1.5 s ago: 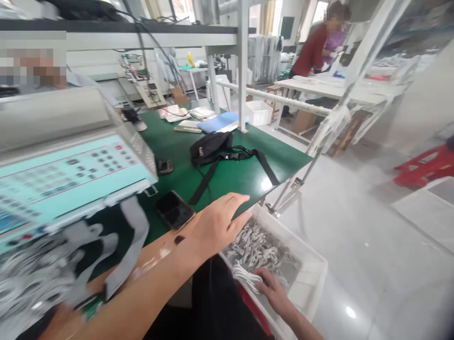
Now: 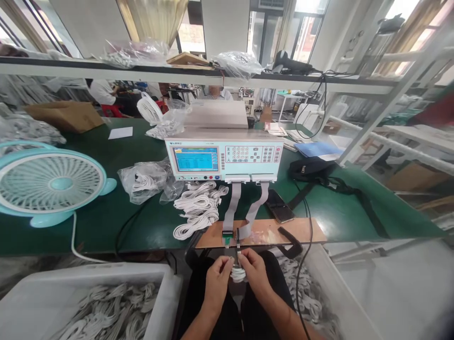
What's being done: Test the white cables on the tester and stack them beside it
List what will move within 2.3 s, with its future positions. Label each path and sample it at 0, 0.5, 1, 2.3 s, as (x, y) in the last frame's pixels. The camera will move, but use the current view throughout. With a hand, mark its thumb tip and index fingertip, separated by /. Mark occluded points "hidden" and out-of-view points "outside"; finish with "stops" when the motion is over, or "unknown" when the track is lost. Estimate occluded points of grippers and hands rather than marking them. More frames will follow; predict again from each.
coiled white cable: (238, 274) (238, 268) (239, 267) (238, 263)
left hand: (233, 259)/(235, 264) (232, 256)/(234, 261) (230, 253)/(231, 263) (225, 245)/(227, 242)
right hand: (240, 254)/(240, 262) (238, 250)/(239, 258) (238, 247)/(238, 254) (238, 247)/(234, 250)

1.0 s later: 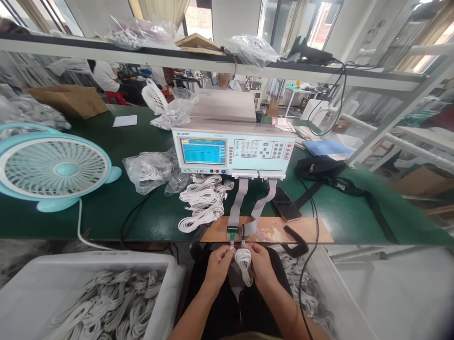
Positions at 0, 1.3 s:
left hand: (235, 248)/(236, 258) (230, 240)/(232, 237)

